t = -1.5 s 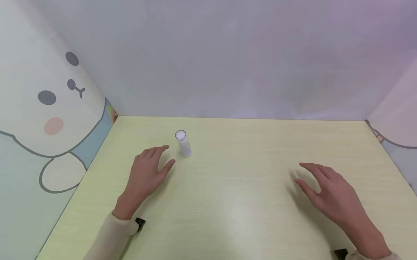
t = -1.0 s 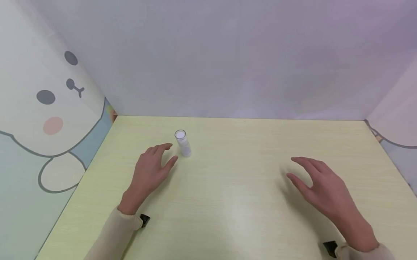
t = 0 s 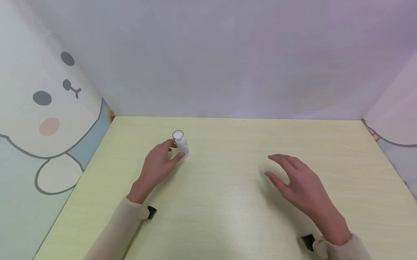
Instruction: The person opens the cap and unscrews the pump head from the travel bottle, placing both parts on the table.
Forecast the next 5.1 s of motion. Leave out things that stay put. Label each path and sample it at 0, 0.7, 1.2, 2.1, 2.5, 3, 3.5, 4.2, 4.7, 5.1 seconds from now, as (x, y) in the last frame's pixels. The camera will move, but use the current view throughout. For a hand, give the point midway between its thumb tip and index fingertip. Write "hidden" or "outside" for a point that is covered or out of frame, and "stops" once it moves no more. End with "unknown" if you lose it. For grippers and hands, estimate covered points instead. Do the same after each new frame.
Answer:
clear travel bottle body: (183, 149) (183, 150) (184, 150) (188, 152) (191, 154) (195, 157) (200, 161) (207, 167) (211, 169) (216, 171)
clear plastic cap: (179, 136) (179, 136) (184, 137) (200, 143) (207, 146) (213, 150) (221, 153) (229, 159) (233, 159) (238, 158)
white pump head: (179, 139) (179, 139) (184, 140) (198, 144) (204, 147) (209, 150) (217, 155) (225, 161) (229, 161) (234, 160)
left hand: (179, 149) (180, 149) (183, 149) (191, 152) (195, 153) (200, 156) (207, 161) (214, 167) (219, 169) (224, 169)
right hand: (271, 168) (262, 167) (259, 166) (255, 164) (251, 163) (249, 163) (244, 163) (237, 162) (239, 162) (241, 159)

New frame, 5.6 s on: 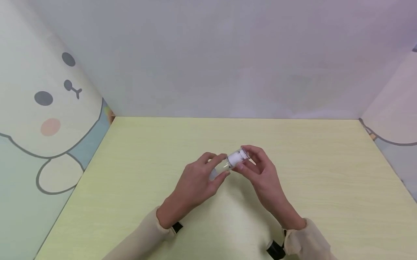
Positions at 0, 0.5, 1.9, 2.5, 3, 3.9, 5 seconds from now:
clear plastic cap: (241, 155) (242, 157) (243, 167) (248, 163) (251, 159) (255, 154) (261, 153)
white pump head: (237, 157) (238, 159) (236, 166) (235, 162) (238, 161) stops
right hand: (240, 158) (241, 159) (239, 170) (244, 167) (250, 158) (261, 155) (260, 154)

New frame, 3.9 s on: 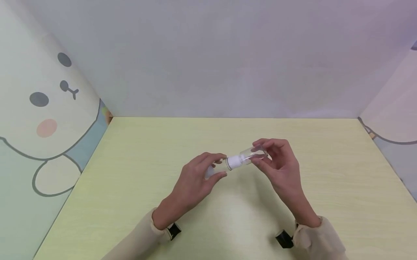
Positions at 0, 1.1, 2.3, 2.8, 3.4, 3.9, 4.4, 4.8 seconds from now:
clear plastic cap: (253, 155) (259, 153) (262, 157) stops
right hand: (260, 156) (258, 155) (262, 159) (261, 160) (262, 160) (261, 158) (254, 157) (249, 159)

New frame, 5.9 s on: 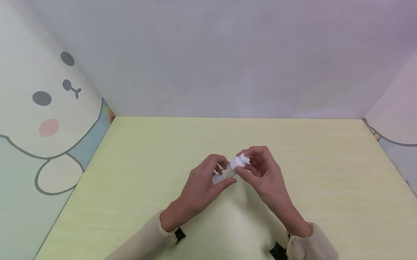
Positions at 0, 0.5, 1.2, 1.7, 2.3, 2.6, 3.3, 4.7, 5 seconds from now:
left hand: (232, 176) (233, 183) (234, 185) (233, 179) stops
right hand: (242, 164) (242, 171) (246, 176) (245, 169) stops

